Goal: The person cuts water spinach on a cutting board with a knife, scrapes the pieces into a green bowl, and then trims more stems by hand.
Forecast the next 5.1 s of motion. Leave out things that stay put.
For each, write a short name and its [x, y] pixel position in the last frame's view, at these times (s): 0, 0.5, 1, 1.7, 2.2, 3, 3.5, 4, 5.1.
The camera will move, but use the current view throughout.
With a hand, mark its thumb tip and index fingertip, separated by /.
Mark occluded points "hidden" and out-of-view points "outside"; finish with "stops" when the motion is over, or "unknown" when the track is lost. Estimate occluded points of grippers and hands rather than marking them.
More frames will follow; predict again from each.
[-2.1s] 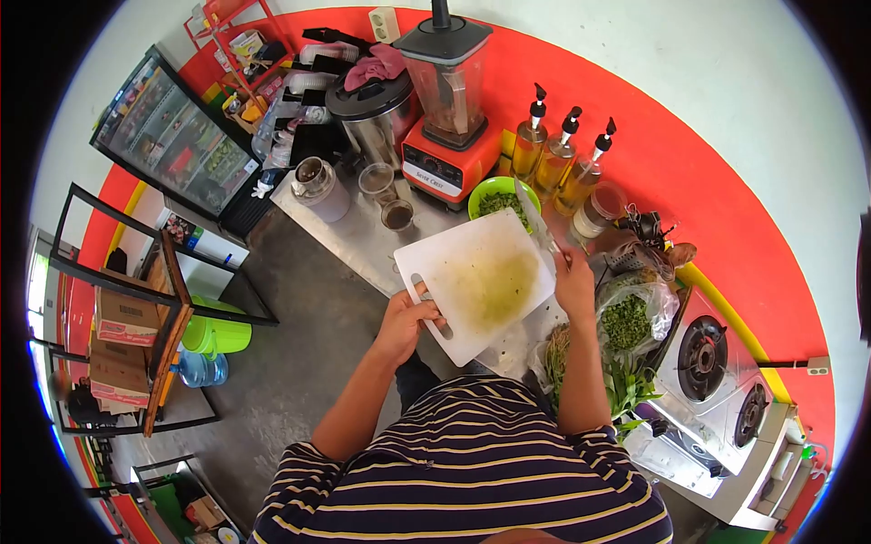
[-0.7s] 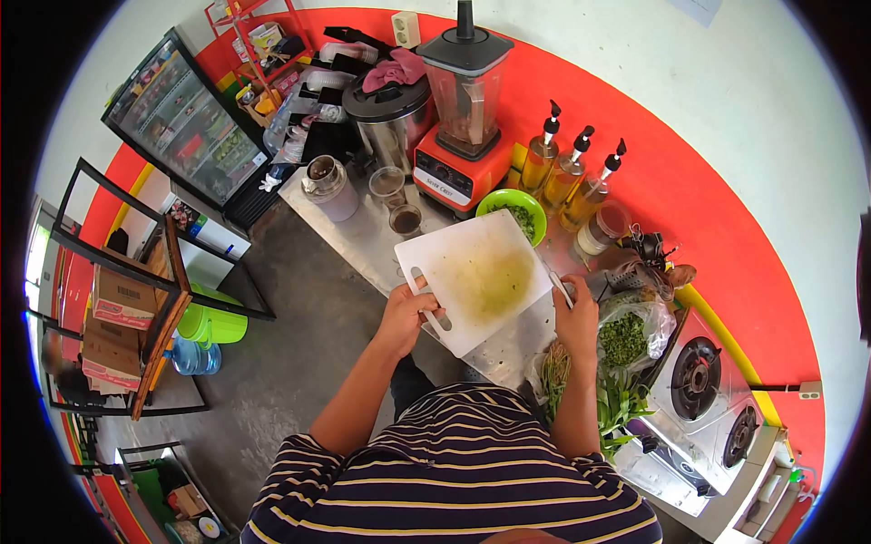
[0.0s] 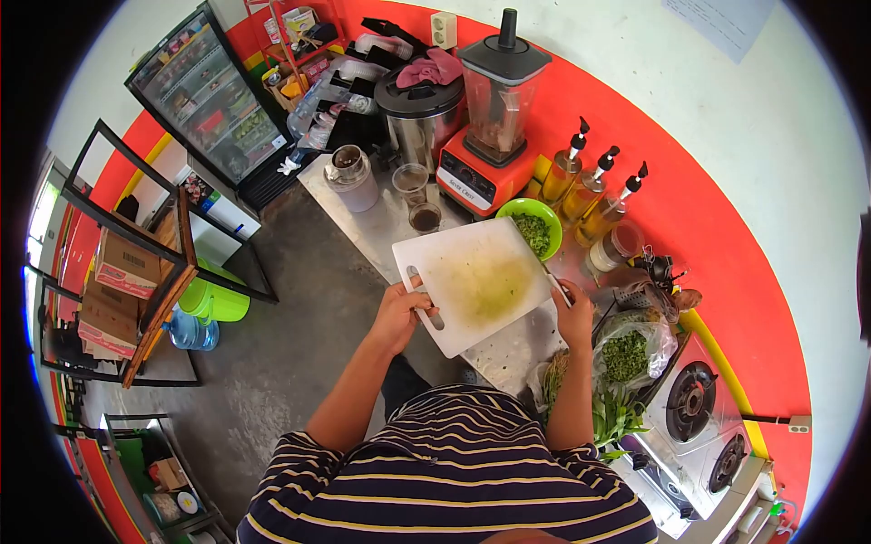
white plastic cutting board: [474, 283] [486, 292] [486, 315] [475, 313] stops
steel kitchen knife: [546, 269] [570, 308] [541, 338] [517, 341] [518, 340] [510, 351] stops
left hand: [426, 298]/[437, 274] [436, 288]/[454, 269] [437, 283]/[463, 278] [436, 280]/[448, 275] [445, 280]/[453, 267] [567, 382]/[579, 383] [573, 389]/[577, 389] [587, 389]/[591, 387] [616, 346]/[624, 346]
right hand: [557, 286]/[561, 278] [573, 323]/[580, 319] [531, 364]/[543, 362] [486, 363]/[507, 362] [487, 368]/[510, 364] [556, 424]/[569, 415] [561, 437]/[584, 433] [576, 434]/[594, 432] [608, 366]/[616, 357]

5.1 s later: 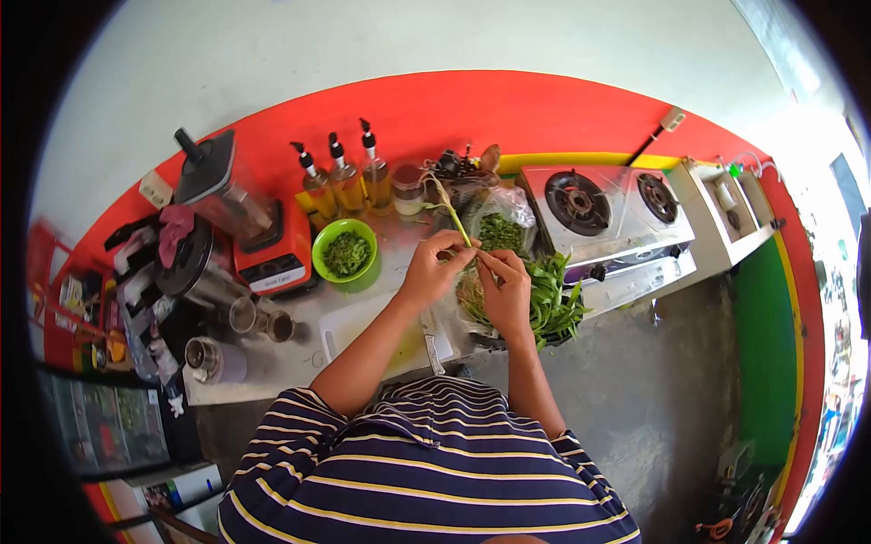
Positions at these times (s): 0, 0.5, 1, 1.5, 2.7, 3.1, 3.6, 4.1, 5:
steel kitchen knife: [429, 336] [429, 336] [431, 320] [409, 311] [398, 246] [389, 254] [402, 251] [432, 240] [375, 251]
single water spinach stalk: [464, 237] [349, 286] [340, 314] [350, 312] [383, 290] [392, 295] [403, 297] [406, 300] [339, 278]
left hand: [471, 247]/[476, 241] [351, 296]/[358, 286] [334, 326]/[343, 306] [346, 309]/[357, 304] [392, 269]/[402, 266] [394, 270]/[399, 272] [404, 266]/[408, 267] [403, 278]/[405, 277] [332, 274]/[336, 267]
right hand: [483, 264]/[481, 252] [427, 318]/[434, 296] [431, 341]/[441, 325] [403, 310]/[406, 294] [415, 268]/[410, 251] [406, 266]/[413, 256] [410, 259]/[415, 252] [434, 244]/[437, 243] [371, 281]/[369, 269]

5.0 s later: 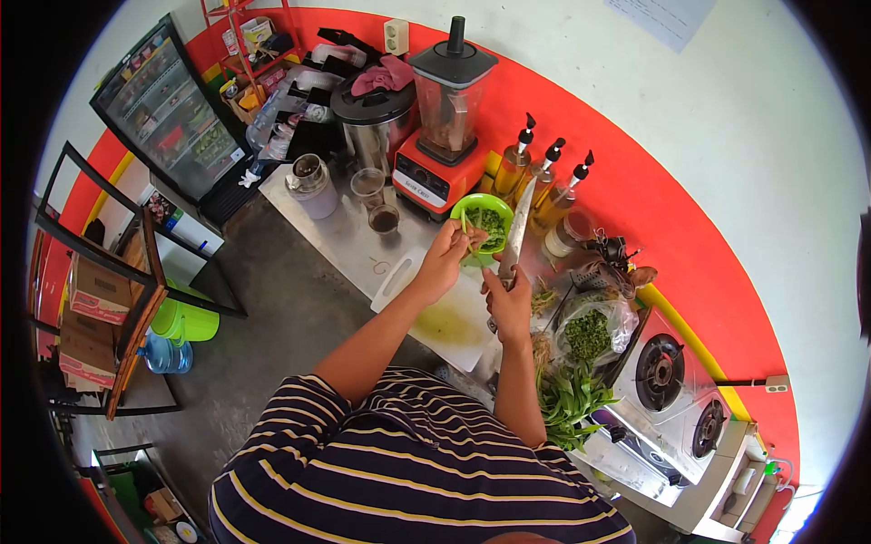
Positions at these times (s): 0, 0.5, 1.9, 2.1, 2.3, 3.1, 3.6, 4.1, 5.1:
steel kitchen knife: [512, 250] [512, 244] [497, 333] [492, 327] [487, 309] [429, 260] [431, 258] [440, 289] [437, 323]
single water spinach stalk: [468, 239] [446, 248] [465, 306] [457, 302] [439, 284] [420, 257] [419, 260] [419, 262] [378, 245]
left hand: [467, 231]/[475, 229] [440, 248]/[444, 244] [447, 326]/[460, 320] [441, 326]/[453, 322] [430, 307]/[438, 303] [429, 260]/[439, 258] [427, 258]/[436, 253] [424, 264]/[429, 265] [370, 249]/[374, 245]
right hand: [487, 266]/[493, 256] [483, 250]/[489, 241] [455, 333]/[460, 335] [452, 328]/[455, 329] [446, 318]/[450, 316] [423, 289]/[444, 271] [425, 279]/[440, 267] [437, 283]/[453, 275] [433, 322]/[434, 323]

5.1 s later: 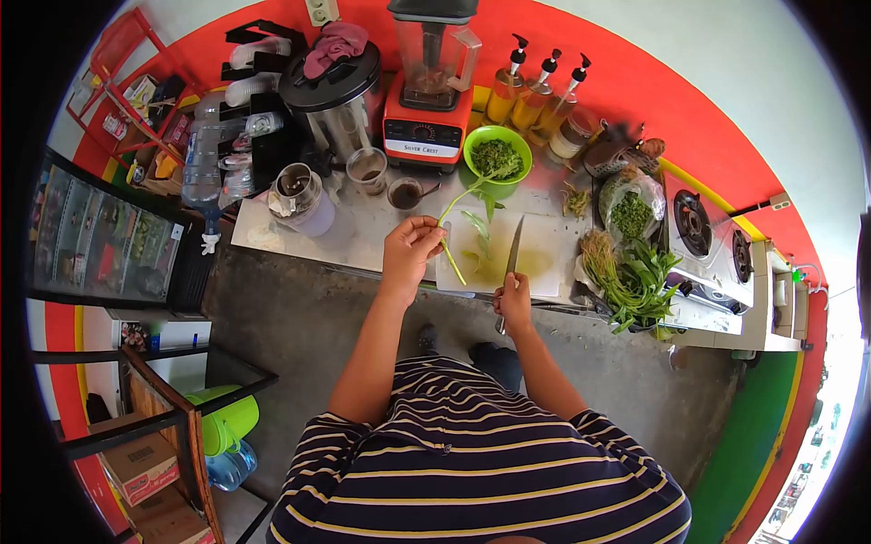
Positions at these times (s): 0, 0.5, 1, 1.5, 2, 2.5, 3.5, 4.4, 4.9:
steel kitchen knife: [510, 268] [504, 253] [493, 229] [499, 226] [480, 217] [505, 206] [475, 268] [507, 245] [522, 215]
single water spinach stalk: [445, 218] [452, 221] [501, 221] [511, 214] [494, 232] [477, 240] [440, 240] [473, 224] [518, 237]
left hand: [441, 226]/[438, 221] [447, 239]/[447, 224] [484, 226]/[492, 226] [496, 223]/[505, 225] [487, 225]/[495, 226] [475, 229]/[481, 232] [437, 243]/[442, 241] [469, 226]/[472, 221] [510, 240]/[510, 231]
right hand: [508, 268]/[505, 270] [499, 263]/[496, 268] [507, 255]/[511, 226] [509, 250]/[528, 211] [495, 243]/[503, 205] [504, 232]/[511, 208] [477, 246]/[469, 263] [515, 257]/[522, 222] [545, 246]/[549, 203]

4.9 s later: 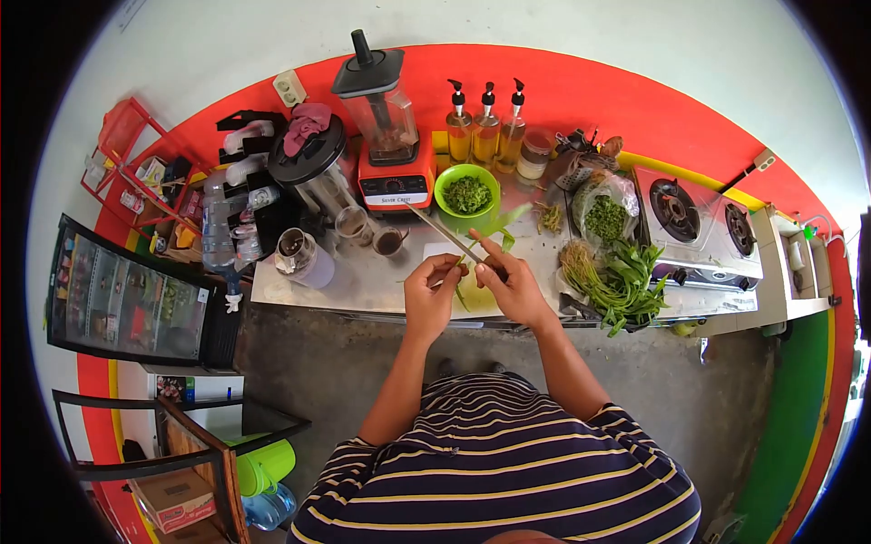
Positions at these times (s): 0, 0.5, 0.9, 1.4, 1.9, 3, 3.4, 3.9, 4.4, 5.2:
steel kitchen knife: [456, 242] [477, 245] [513, 249] [458, 286] [453, 266] [491, 220] [482, 235] [495, 249] [482, 257] [450, 286]
single water spinach stalk: [460, 261] [493, 270] [458, 295] [409, 297] [396, 291] [489, 231] [482, 249] [484, 260] [466, 267] [386, 292]
left hand: [457, 265]/[457, 258] [487, 272]/[487, 259] [459, 300]/[456, 287] [408, 305]/[406, 294] [390, 295]/[395, 285] [480, 242]/[483, 234] [475, 257]/[480, 250] [477, 268]/[483, 266] [461, 271]/[465, 269] [387, 293]/[390, 289]
right hand: [480, 264]/[479, 227] [504, 267]/[499, 239] [519, 258]/[510, 257] [456, 273]/[445, 287] [457, 258]/[449, 279] [504, 252]/[502, 220] [492, 258]/[485, 234] [502, 261]/[482, 243] [486, 266]/[472, 251] [448, 273]/[440, 284]

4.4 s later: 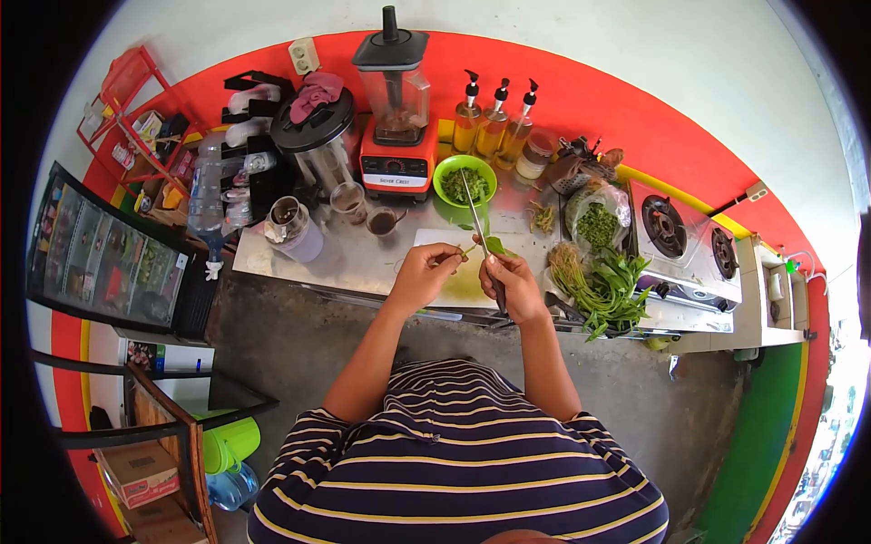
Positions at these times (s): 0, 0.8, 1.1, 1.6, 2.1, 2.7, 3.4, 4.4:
steel kitchen knife: [483, 245] [440, 273] [446, 275] [486, 271] [461, 276] [471, 251] [520, 253] [493, 263]
single water spinach stalk: [465, 253] [379, 270] [372, 277] [397, 277] [410, 269] [432, 265] [497, 254] [488, 232]
left hand: [460, 257]/[463, 255] [380, 271]/[383, 267] [373, 277]/[374, 272] [388, 261]/[394, 264] [399, 253]/[404, 256] [419, 240]/[423, 245] [495, 258]/[498, 256] [484, 244]/[487, 244]
right hand: [487, 254]/[473, 238] [440, 260]/[430, 269] [447, 261]/[436, 279] [480, 271]/[478, 280] [453, 278]/[456, 287] [459, 271]/[464, 266] [499, 266]/[506, 257] [518, 285]/[521, 260]

